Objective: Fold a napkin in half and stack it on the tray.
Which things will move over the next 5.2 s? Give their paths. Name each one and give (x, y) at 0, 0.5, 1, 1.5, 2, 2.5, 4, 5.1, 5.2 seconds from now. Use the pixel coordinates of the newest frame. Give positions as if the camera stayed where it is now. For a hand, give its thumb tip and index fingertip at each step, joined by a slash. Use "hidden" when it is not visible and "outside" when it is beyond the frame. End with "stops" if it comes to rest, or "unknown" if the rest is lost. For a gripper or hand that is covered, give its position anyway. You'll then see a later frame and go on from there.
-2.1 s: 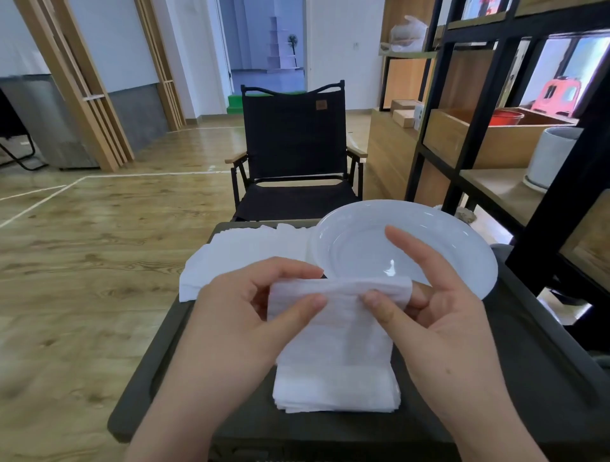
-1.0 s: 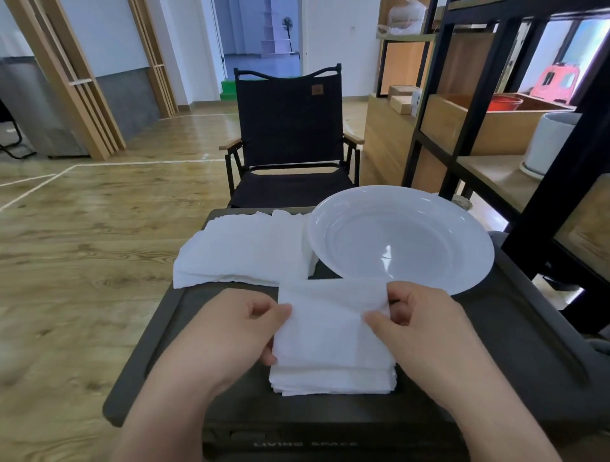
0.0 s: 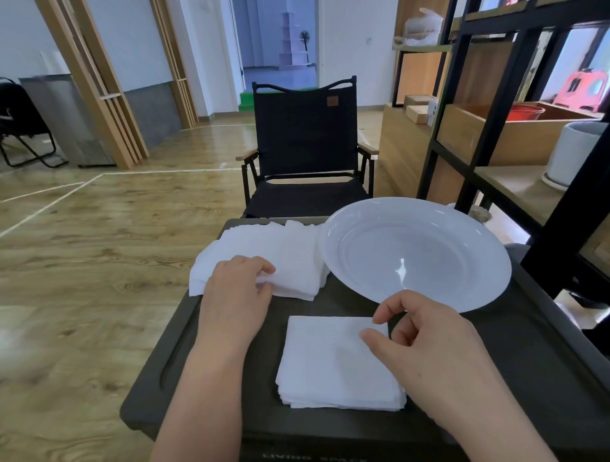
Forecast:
white paper napkin: (269, 253) (272, 251) (337, 310) (343, 319) (354, 303) (335, 348) (341, 364) stops
white paper napkin: hidden hidden hidden (264, 252) (264, 252) (264, 252) (270, 246) (333, 314) (346, 315)
left hand: (262, 281)/(272, 268) (263, 253)/(274, 258) (287, 240)/(292, 223) (325, 291)/(326, 278) (320, 292)/(329, 290) (304, 313)/(285, 335) (246, 246)/(261, 251) (319, 280)/(308, 270) (313, 291)/(304, 261)
right hand: (359, 327)/(376, 326) (363, 311)/(375, 316) (365, 292)/(398, 236) (376, 293)/(382, 257) (384, 295)/(367, 285) (366, 337)/(411, 366) (369, 318)/(395, 343) (367, 308)/(369, 294) (394, 302)/(375, 281)

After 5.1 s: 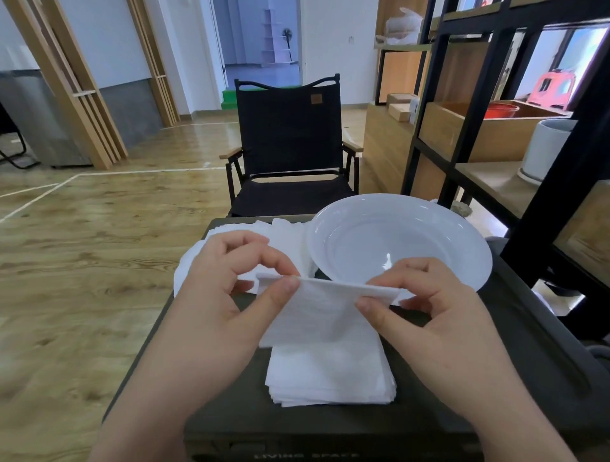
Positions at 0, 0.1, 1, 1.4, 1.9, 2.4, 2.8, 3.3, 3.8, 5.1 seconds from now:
white paper napkin: (322, 311) (336, 310) (324, 353) (324, 353) (324, 353) (324, 353) hidden hidden hidden hidden
white paper napkin: hidden hidden (252, 249) (252, 248) (298, 253) (354, 385) (329, 402) (336, 404) (356, 372) (325, 350)
left hand: (307, 276)/(296, 268) (302, 288)/(292, 258) (261, 277)/(255, 271) (273, 265)/(266, 243) (256, 246)/(275, 257) (264, 272)/(264, 247) (290, 302)/(295, 310) (290, 321)/(282, 334) (342, 367)/(319, 286) (282, 315)/(282, 328)
right hand: (356, 303)/(358, 289) (382, 296)/(364, 276) (353, 317)/(363, 309) (344, 304)/(360, 295) (350, 288)/(371, 261) (327, 319)/(323, 274) (301, 354)/(298, 330) (309, 346)/(308, 321) (402, 268)/(395, 266) (351, 338)/(368, 316)

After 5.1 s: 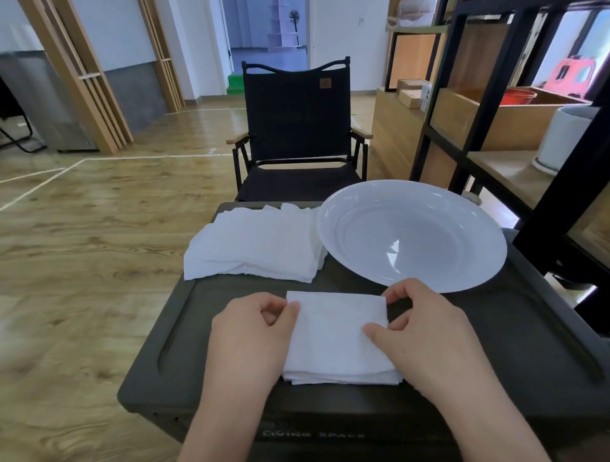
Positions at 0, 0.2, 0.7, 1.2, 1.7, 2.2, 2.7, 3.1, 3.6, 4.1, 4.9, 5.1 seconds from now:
white paper napkin: (255, 238) (255, 238) (255, 238) (255, 238) (261, 231) (260, 242) (263, 247) (266, 254) (306, 293) (339, 303) (345, 315) (344, 331)
left hand: (293, 298)/(293, 310) (290, 293)/(276, 296) (306, 273)/(304, 250) (305, 262)/(304, 251) (303, 264)/(299, 267) (266, 271)/(261, 280) (281, 292)/(290, 278) (264, 263)/(269, 264) (261, 243)/(286, 256) (322, 281)/(317, 247) (304, 292)/(312, 317) (302, 309)/(297, 341)
right hand: (361, 322)/(379, 300) (362, 322)/(382, 294) (359, 288)/(387, 252) (356, 289)/(383, 254) (353, 288)/(380, 254) (354, 287)/(379, 256) (357, 286)/(377, 257) (355, 285)/(373, 258) (332, 316)/(367, 217) (355, 283)/(370, 230) (378, 291)/(363, 306) (375, 299)/(409, 342)

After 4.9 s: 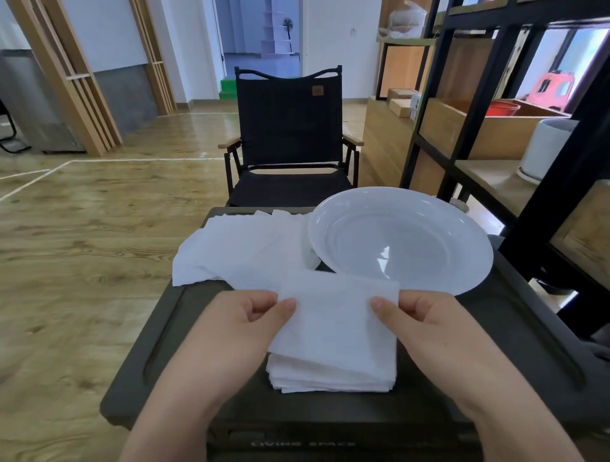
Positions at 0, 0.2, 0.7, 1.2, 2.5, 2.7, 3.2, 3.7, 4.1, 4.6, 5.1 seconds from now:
white paper napkin: (335, 322) (334, 338) (330, 338) (330, 338) (330, 338) hidden hidden hidden hidden hidden hidden
white paper napkin: (259, 251) (259, 251) (259, 258) (257, 242) (341, 312) (345, 313) (330, 340) (331, 341) (331, 341) hidden hidden
white paper napkin: hidden hidden hidden hidden (250, 234) (250, 234) (250, 234) (250, 234) (257, 229) (341, 284) (349, 309)
left hand: (295, 298)/(302, 324) (292, 316)/(287, 348) (241, 310)/(258, 279) (252, 262)/(255, 269) (320, 293)/(314, 281) (296, 288)/(308, 279) (290, 310)/(269, 282) (261, 262)/(276, 242) (270, 245)/(273, 251) (263, 227)/(290, 233) (313, 292)/(306, 266)
right hand: (368, 298)/(353, 313) (365, 306)/(399, 348) (357, 297)/(394, 333) (357, 302)/(379, 320) (375, 295)/(365, 280) (373, 282)/(366, 268) (357, 320)/(365, 293) (359, 292)/(379, 286) (359, 289)/(379, 283) (347, 275)/(376, 228) (352, 294)/(351, 259)

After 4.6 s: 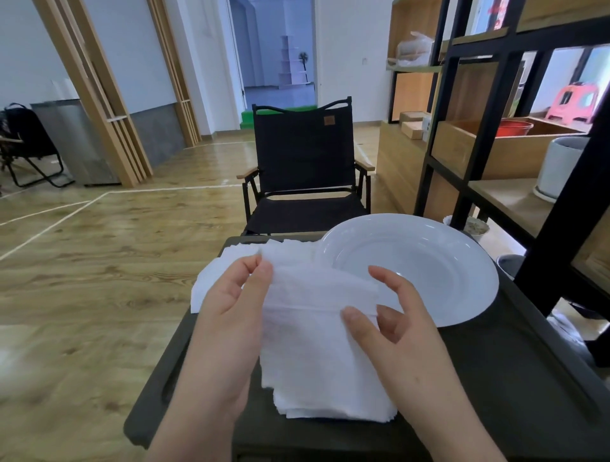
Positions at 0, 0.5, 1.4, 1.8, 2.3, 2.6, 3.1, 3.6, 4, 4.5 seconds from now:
white paper napkin: (316, 322) (329, 342) (326, 356) (328, 365) (330, 366) (330, 366) (330, 366) hidden hidden hidden
white paper napkin: hidden hidden (288, 272) (288, 272) (288, 272) (300, 265) (291, 281) (324, 340) (326, 365) (327, 366)
left hand: (267, 262)/(291, 268) (312, 321)/(306, 297) (295, 331)/(289, 361) (295, 340)/(278, 343) (282, 270)/(291, 255) (309, 262)/(311, 257) (263, 266)/(284, 280) (292, 306)/(306, 316) (293, 341)/(282, 355) (282, 292)/(289, 277)
right hand: (342, 306)/(369, 262) (349, 324)/(347, 291) (359, 340)/(371, 308) (354, 354)/(375, 312) (348, 327)/(365, 297) (349, 319)/(370, 290) (347, 309)/(359, 288) (349, 320)/(356, 286) (354, 348)/(357, 329) (353, 328)/(360, 308)

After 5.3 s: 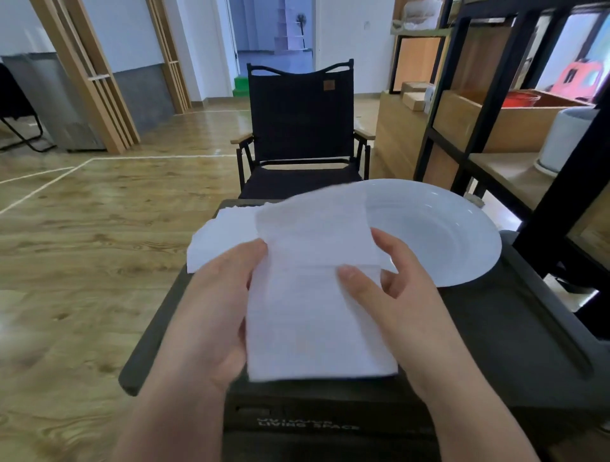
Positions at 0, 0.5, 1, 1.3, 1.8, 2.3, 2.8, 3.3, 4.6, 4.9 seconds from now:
white paper napkin: (315, 281) (331, 300) (318, 298) (325, 286) (331, 317) (327, 322) (327, 322) hidden hidden hidden
white paper napkin: hidden (253, 227) (253, 227) (253, 227) (253, 227) (253, 227) (277, 217) (308, 292) (324, 319) (327, 322)
left hand: (265, 245)/(292, 253) (327, 299)/(320, 266) (312, 284)/(303, 265) (314, 273)/(305, 263) (287, 284)/(285, 309) (278, 250)/(284, 221) (264, 215)/(271, 223) (279, 230)/(274, 225) (284, 296)/(285, 315) (246, 253)/(248, 239)
right hand: (340, 264)/(367, 222) (343, 284)/(345, 245) (366, 272)/(353, 266) (351, 279)/(346, 261) (357, 296)/(403, 327) (342, 276)/(382, 296) (343, 269)/(372, 292) (335, 274)/(359, 220) (348, 295)/(354, 270) (381, 244)/(392, 253)

